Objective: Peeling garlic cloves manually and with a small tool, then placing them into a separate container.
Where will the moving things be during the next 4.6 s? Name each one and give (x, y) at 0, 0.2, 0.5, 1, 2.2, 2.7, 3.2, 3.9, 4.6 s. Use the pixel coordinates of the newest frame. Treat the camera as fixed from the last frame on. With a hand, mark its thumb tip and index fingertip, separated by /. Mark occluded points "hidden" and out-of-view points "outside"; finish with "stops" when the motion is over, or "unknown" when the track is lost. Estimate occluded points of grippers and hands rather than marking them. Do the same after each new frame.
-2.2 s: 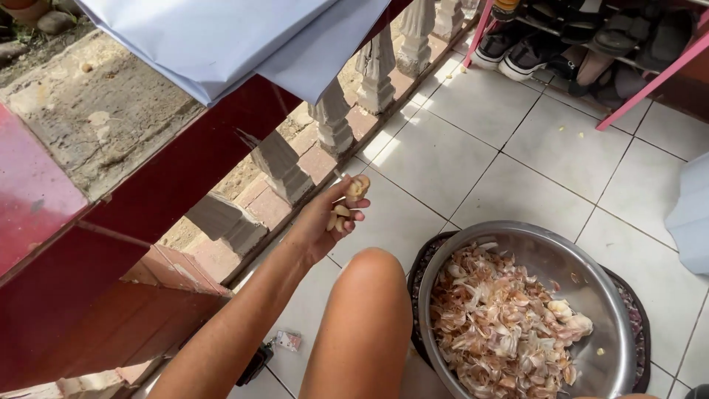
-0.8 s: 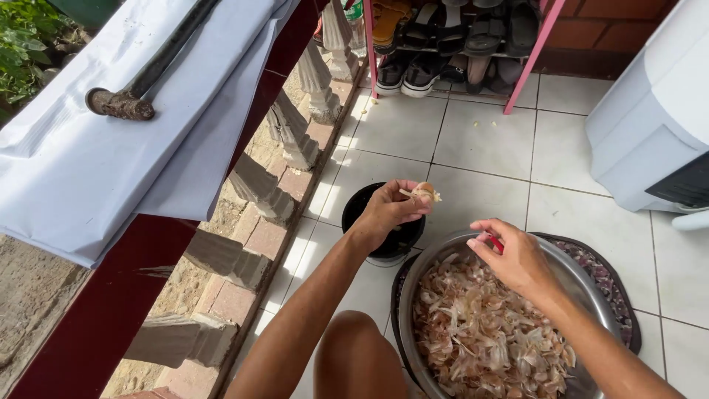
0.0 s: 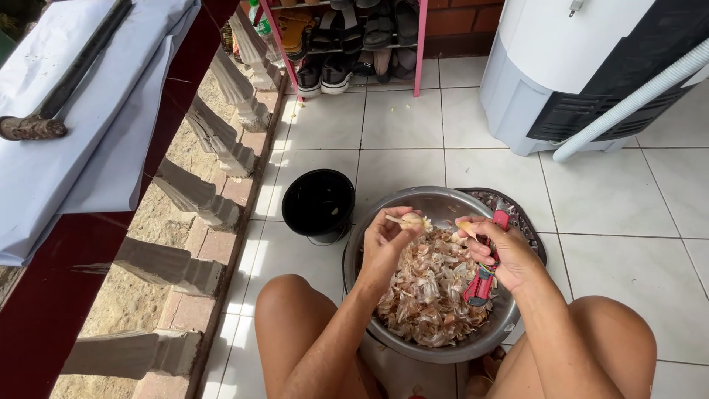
red utility knife: (487, 257) (477, 263) (473, 261) (448, 240) (469, 275) (468, 271) (468, 273) (463, 241) (459, 244)
bunch of garlic cloves: (413, 224) (401, 232) (408, 234) (408, 234) (398, 237) (392, 237) (392, 240) (379, 238) (427, 235)
left hand: (421, 233)/(416, 215) (431, 241)/(428, 220) (440, 236)/(436, 226) (428, 234)/(428, 227) (430, 235)/(428, 228) (425, 230)/(422, 221) (422, 234)/(424, 227) (380, 224)/(377, 214) (433, 254)/(430, 228)
right hand: (469, 230)/(459, 221) (455, 235)/(444, 219) (446, 229)/(446, 222) (439, 243)/(433, 222) (452, 233)/(441, 227) (444, 234)/(435, 223) (446, 235)/(436, 228) (449, 235)/(447, 227) (429, 250)/(435, 242)

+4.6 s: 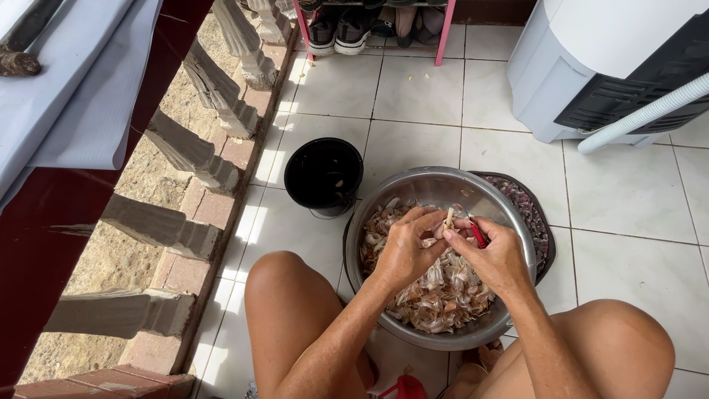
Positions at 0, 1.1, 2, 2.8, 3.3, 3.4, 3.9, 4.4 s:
red utility knife: (479, 235) (471, 257) (481, 262) (485, 270) (487, 275) (482, 271) (485, 279) (488, 273)
left hand: (450, 244)/(450, 215) (446, 221)/(447, 211) (443, 222)/(437, 215) (445, 229)/(440, 224) (439, 229)/(439, 223) (436, 231)/(437, 225) (448, 225)/(449, 223) (451, 229)/(448, 219)
right hand: (445, 239)/(452, 230) (461, 217)/(461, 210) (462, 231)/(452, 208) (461, 231)/(452, 216) (464, 233)/(450, 222) (467, 234)/(450, 223) (469, 232)/(453, 221) (469, 225)/(457, 215)

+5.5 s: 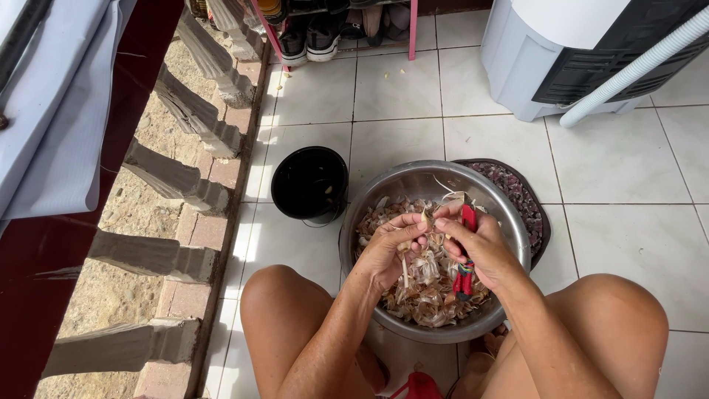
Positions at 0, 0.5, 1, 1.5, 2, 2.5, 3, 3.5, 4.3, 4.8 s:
red utility knife: (466, 249) (456, 235) (472, 226) (464, 247) (474, 241) (466, 250) (482, 245) (466, 251) (469, 247) (471, 240)
bunch of garlic cloves: (425, 223) (427, 230) (428, 232) (427, 233) (426, 229) (432, 230) (396, 231) (402, 231) (424, 220) (427, 226)
left hand: (425, 227)/(424, 223) (428, 230)/(428, 227) (433, 237)/(430, 228) (429, 229)/(429, 224) (440, 234)/(432, 220) (434, 231)/(429, 221) (401, 218)/(406, 214) (416, 223)/(412, 209) (427, 222)/(425, 211) (432, 225)/(429, 217)
right hand: (439, 225)/(436, 217) (442, 225)/(444, 220) (442, 231)/(442, 227) (443, 227)/(437, 236) (440, 226)/(441, 224) (439, 231)/(437, 231) (451, 235)/(452, 233) (442, 215)/(446, 212) (437, 225)/(440, 221) (443, 230)/(442, 224)

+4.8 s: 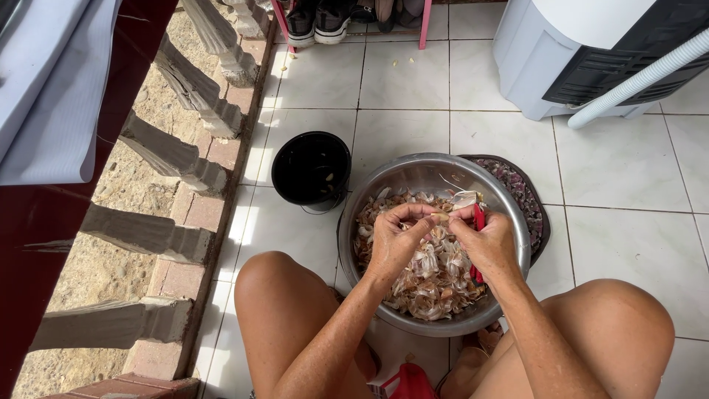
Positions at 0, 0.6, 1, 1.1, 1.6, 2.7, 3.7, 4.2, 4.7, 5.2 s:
red utility knife: (479, 235) (473, 245) (478, 242) (489, 245) (465, 235) (469, 222) (467, 250) (476, 235) (447, 224) (445, 218)
bunch of garlic cloves: (435, 218) (436, 218) (416, 217) (419, 220) (425, 230) (424, 218) (445, 204) (423, 208) (428, 213) (431, 214)
left hand: (441, 217)/(438, 209) (431, 217)/(436, 211) (421, 206)/(431, 213) (423, 208)/(433, 217) (428, 219)/(436, 232) (424, 235)/(432, 200) (437, 219)/(428, 201) (424, 212)/(424, 206) (431, 213)/(431, 208) (432, 221)/(429, 213)
right hand: (451, 222)/(450, 216) (450, 224)/(447, 220) (466, 215)/(462, 212) (475, 206)/(469, 213) (442, 226)/(443, 221) (439, 224)/(448, 223) (452, 212)/(453, 204) (465, 214)/(455, 198) (443, 230)/(435, 205) (445, 222)/(436, 208)

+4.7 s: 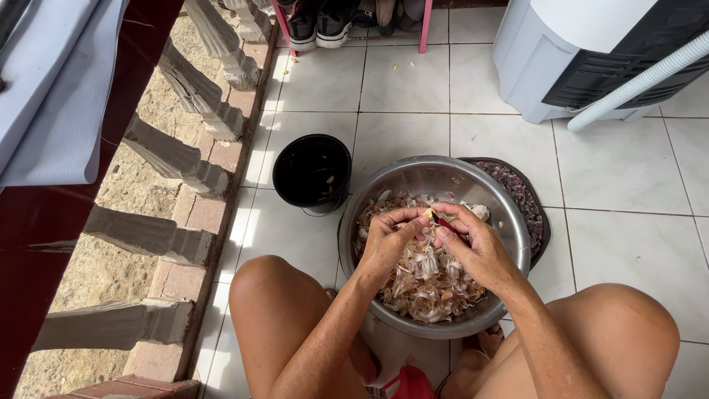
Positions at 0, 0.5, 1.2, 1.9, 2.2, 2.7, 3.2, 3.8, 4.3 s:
red utility knife: (445, 226) (444, 220) (489, 251) (473, 247) (467, 233) (451, 236) (477, 228) (472, 248) (482, 242)
bunch of garlic cloves: (427, 215) (430, 216) (429, 217) (436, 231) (428, 227) (426, 229) (431, 227) (416, 244) (389, 211)
left hand: (430, 215)/(429, 210) (431, 223)/(428, 215) (431, 221)/(430, 212) (434, 229)/(431, 222) (428, 223)/(429, 217) (433, 225)/(430, 223) (430, 231)/(432, 223) (436, 226)/(438, 225) (382, 196)/(388, 190)
right hand: (441, 232)/(433, 207) (443, 224)/(435, 210) (469, 209)/(458, 196) (442, 229)/(444, 223) (438, 236)/(443, 226) (441, 237)/(443, 226) (455, 236)/(451, 225) (444, 228)/(442, 223) (450, 217)/(455, 214)

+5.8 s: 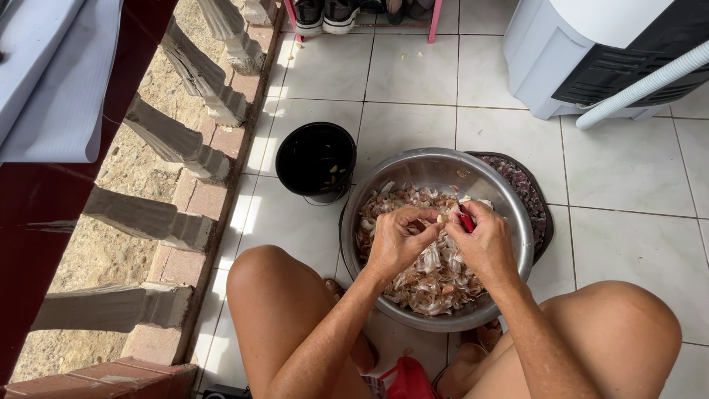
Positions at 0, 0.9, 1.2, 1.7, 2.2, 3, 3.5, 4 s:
red utility knife: (466, 222) (467, 242) (476, 244) (473, 223) (482, 243) (473, 252) (449, 220) (444, 213)
bunch of garlic cloves: (430, 222) (430, 221) (361, 203) (431, 217) (438, 213) (427, 203) (430, 210) (432, 208)
left hand: (440, 225)/(439, 216) (435, 212)/(437, 210) (353, 178)/(361, 176) (437, 232)/(436, 205) (441, 220)/(434, 202) (431, 211)/(427, 205) stops
right hand: (454, 221)/(454, 220) (448, 221)/(444, 223) (456, 217)/(449, 214) (438, 223)/(445, 215) (457, 217)/(450, 208) (460, 212)/(448, 202) (443, 224)/(437, 199) (444, 215)/(438, 199)

